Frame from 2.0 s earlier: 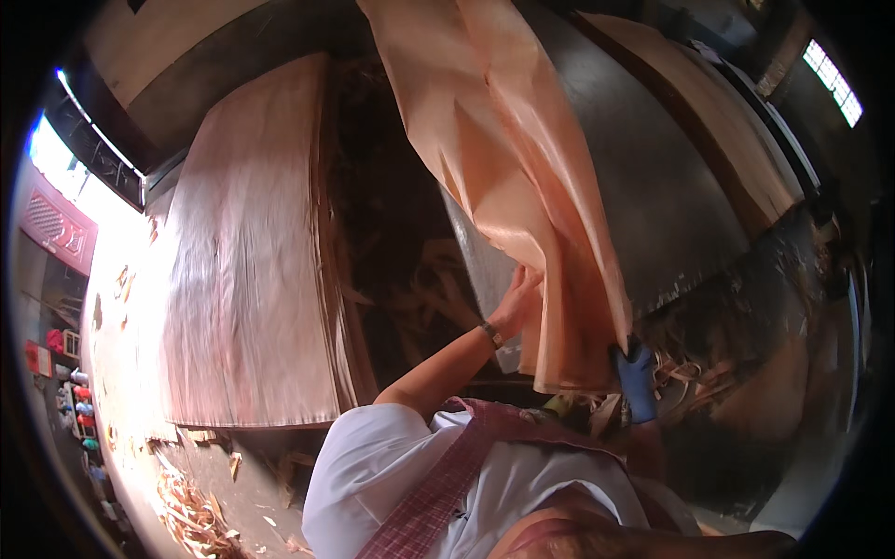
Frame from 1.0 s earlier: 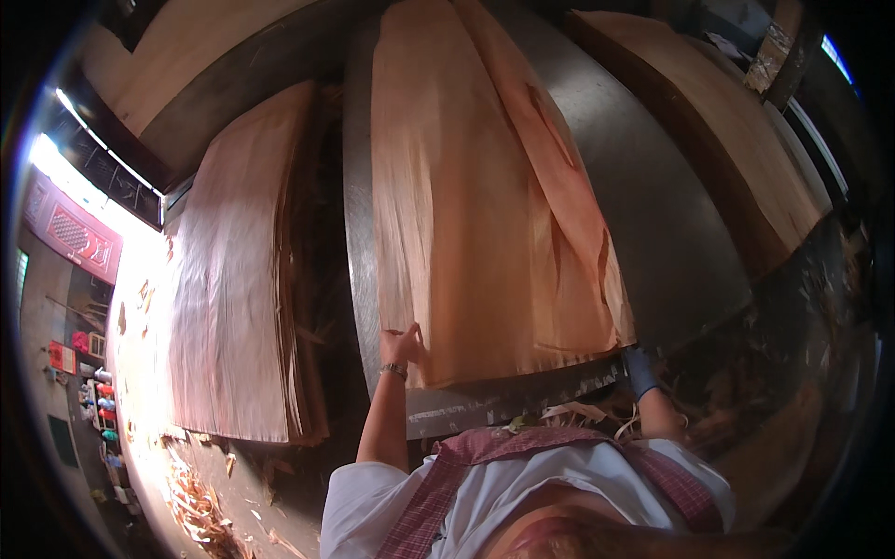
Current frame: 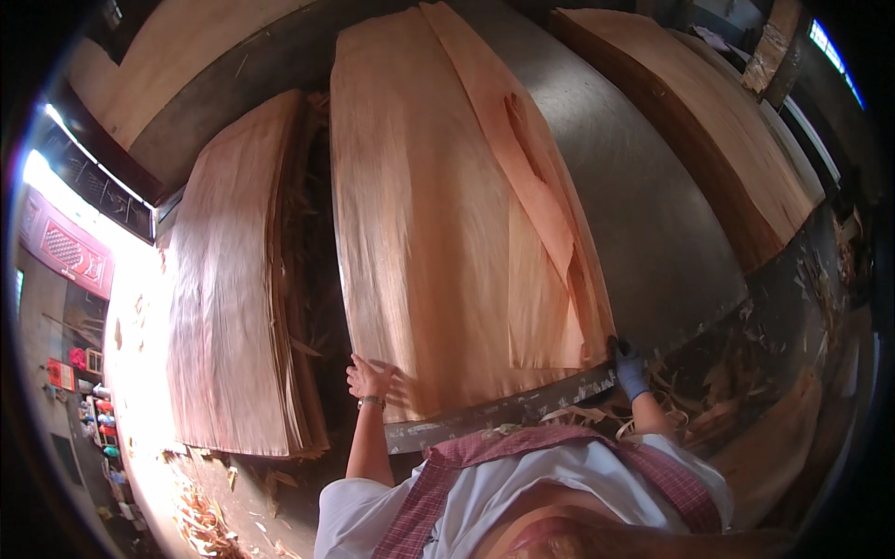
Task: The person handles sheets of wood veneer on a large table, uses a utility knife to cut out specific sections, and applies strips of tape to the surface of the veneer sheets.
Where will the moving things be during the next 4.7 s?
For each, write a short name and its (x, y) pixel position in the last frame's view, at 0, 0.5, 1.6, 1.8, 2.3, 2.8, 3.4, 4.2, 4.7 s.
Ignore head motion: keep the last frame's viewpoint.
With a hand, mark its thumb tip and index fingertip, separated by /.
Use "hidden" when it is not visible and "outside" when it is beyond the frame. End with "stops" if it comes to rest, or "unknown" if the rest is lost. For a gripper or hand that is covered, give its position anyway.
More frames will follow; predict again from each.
large wood veneer sheet: (454, 210) (459, 222) (559, 212) (670, 184) stops
long bamboo stick: hidden hidden (717, 229) (662, 262) (464, 193) stops
orange veneer sheet with a knot: (769, 447) (769, 447) (769, 447) (769, 447) (769, 447) (769, 447) (783, 454) (800, 371) (835, 322)
left hand: (394, 371)/(352, 356) (499, 357)/(478, 317) (479, 359)/(458, 318) (500, 320)/(475, 298) (533, 310)/(507, 293) (689, 293)/(694, 274) (774, 401)/(769, 399) (814, 311)/(812, 310) (843, 257)/(841, 253)
right hand: (610, 342)/(618, 339) (610, 376)/(623, 369) (733, 373)/(739, 373) (692, 378)/(694, 375) (644, 406)/(642, 399) (738, 458)/(742, 474) (762, 459)/(757, 460) (783, 412)/(776, 417) (841, 340)/(852, 339)

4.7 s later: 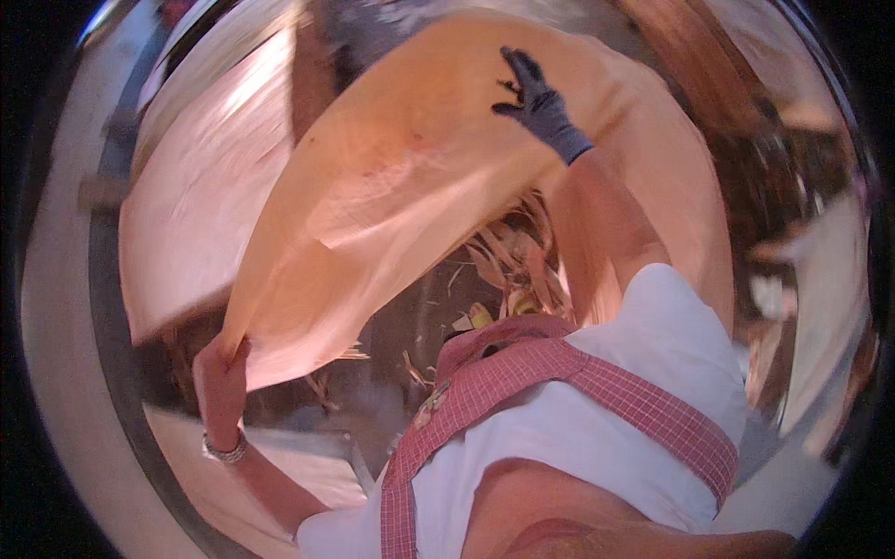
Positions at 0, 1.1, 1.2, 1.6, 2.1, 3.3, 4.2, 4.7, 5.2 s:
orange veneer sheet with a knot: (434, 161) (209, 443) (214, 448) (251, 493) (253, 506) (262, 504) (273, 504) (286, 499) (287, 501)
utility knife: hidden hidden hidden hidden hidden (221, 455) (218, 473) (226, 454) (225, 452)
left hand: (243, 345)/(237, 340) (285, 542)/(287, 543) (289, 542)/(292, 543) outside outside (287, 504)/(290, 498) (362, 505)/(377, 500) (348, 484)/(359, 472) (340, 493)/(348, 484)
right hand: (496, 106)/(505, 56) (171, 415)/(166, 418) (181, 436)/(178, 439) (218, 511)/(217, 514) (231, 490)/(231, 499) (221, 454)/(227, 462) (215, 471)/(220, 477) (224, 453)/(229, 459) (223, 452)/(227, 458)

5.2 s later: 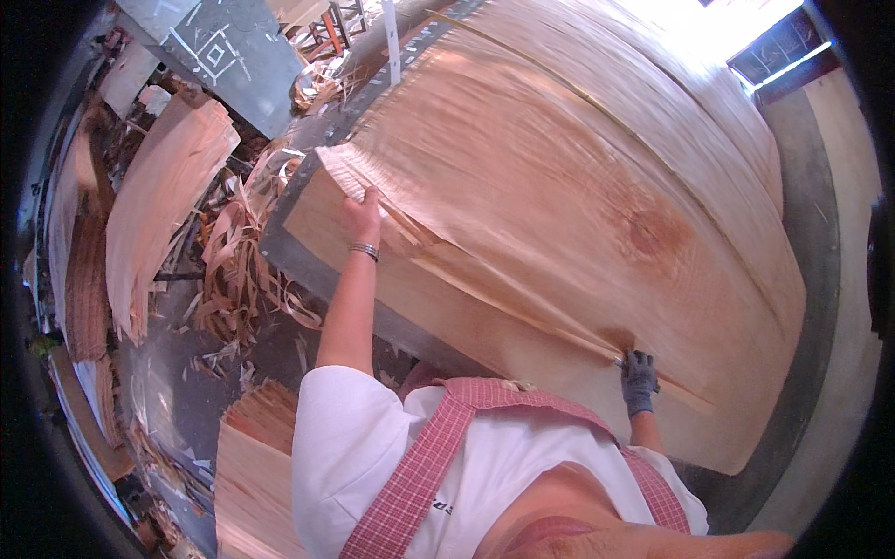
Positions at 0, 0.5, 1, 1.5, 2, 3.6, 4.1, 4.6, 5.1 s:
orange veneer sheet with a knot: (552, 224) (553, 223) (564, 253) stops
utility knife: (622, 362) (616, 358) (610, 337) (350, 161) (392, 183) (523, 190) (414, 131) (577, 229) (663, 338)
left hand: (376, 188)/(364, 195) (360, 198)/(350, 206) (384, 180)/(365, 155) (352, 178)/(335, 164) (348, 177)/(337, 166) (392, 137)/(377, 124) (385, 136)/(370, 124) (488, 193)/(477, 164) (554, 253)/(566, 213)
right hand: (626, 364)/(628, 351) (616, 359)/(620, 345) (603, 342)/(617, 323) (357, 165)/(364, 160) (403, 191)/(408, 185) (535, 201)/(534, 192) (429, 138)/(432, 132) (584, 240)/(587, 234) (666, 351)/(667, 343)

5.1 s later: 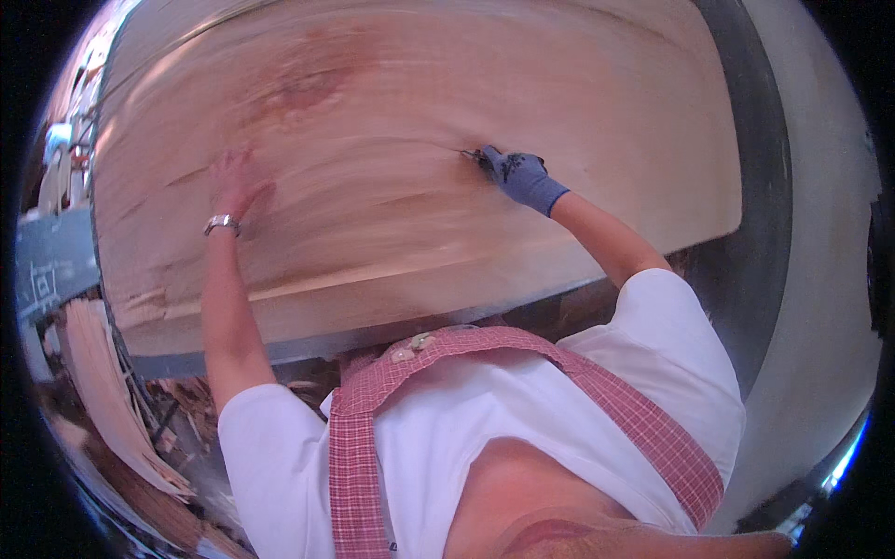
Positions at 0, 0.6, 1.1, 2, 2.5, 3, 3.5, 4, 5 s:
orange veneer sheet with a knot: (364, 133) (364, 133) (364, 133) (364, 133) (367, 116) (364, 87) (560, 95) (552, 386) hidden
utility knife: (475, 155) (550, 215) (526, 188) (512, 191) (492, 97) (498, 76) hidden hidden (238, 308)
ragged narrow veneer strip: hidden hidden hidden (378, 248) (372, 187) (355, 167) (505, 161) (538, 323) (536, 255)
long pale veneer panel: hidden hidden hidden (489, 191) (489, 191) (489, 191) (489, 191) (489, 191) (189, 312)
left hand: (266, 185)/(244, 142) (256, 186)/(240, 144) (263, 184)/(245, 139) (251, 194)/(231, 148) (255, 190)/(228, 143) (255, 185)/(212, 146) (255, 166)/(218, 135) (235, 325)/(213, 294) (130, 311)/(135, 311)
right hand: (491, 166)/(489, 156) (547, 220)/(548, 201) (536, 208)/(540, 191) (532, 208)/(531, 195) (508, 105)/(510, 93) (526, 81)/(520, 70) (717, 341)/(719, 341) (458, 440)/(461, 440) (245, 318)/(244, 290)

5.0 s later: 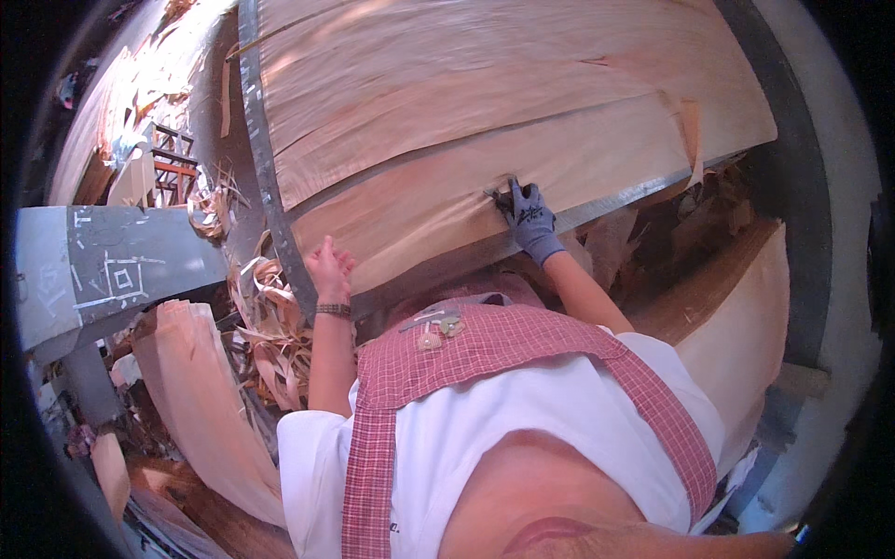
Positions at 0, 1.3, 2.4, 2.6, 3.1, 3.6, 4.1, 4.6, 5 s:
utility knife: (499, 198) hidden (246, 290) (196, 280) (230, 207) hidden hidden hidden (212, 145)
strip of white tape: hidden (305, 10) (298, 314) (187, 276) (192, 188) (264, 112) (263, 126) (220, 69) (194, 132)
left hand: (326, 238)/(324, 245) (378, 151)/(378, 141) (236, 281)/(242, 274) (178, 271)/(177, 272) (164, 171)/(163, 171) (257, 106)/(256, 106) (270, 108)/(270, 107) (180, 33)/(180, 34) (198, 125)/(193, 118)

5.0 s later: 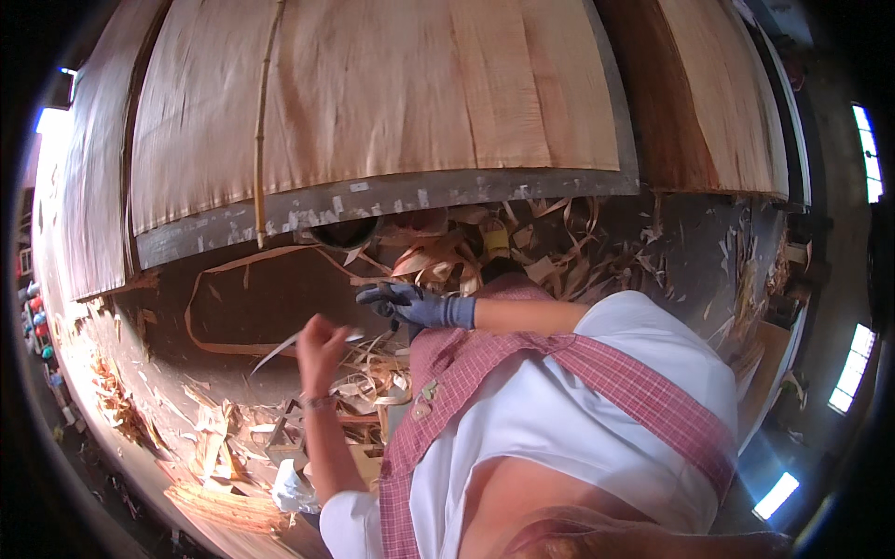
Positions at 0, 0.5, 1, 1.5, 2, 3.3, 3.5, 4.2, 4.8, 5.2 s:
utility knife: (385, 300) (533, 139) (521, 125) (546, 133) (554, 143) outside outside outside outside outside
strip of white tape: (350, 337) (490, 156) (494, 151) (512, 151) (544, 155) (493, 4) (489, 13) outside outside outside
left hand: (335, 333)/(323, 340) (438, 153)/(422, 156) (465, 163)/(454, 154) (480, 189)/(486, 148) (536, 187)/(539, 148) (451, 1)/outside (440, 3)/outside outside outside outside
right hand: (378, 302)/(365, 291) (537, 157)/(536, 163) (527, 145)/(530, 151) (546, 152)/(552, 158) (557, 155)/(557, 160) outside outside/(432, 7) outside outside outside

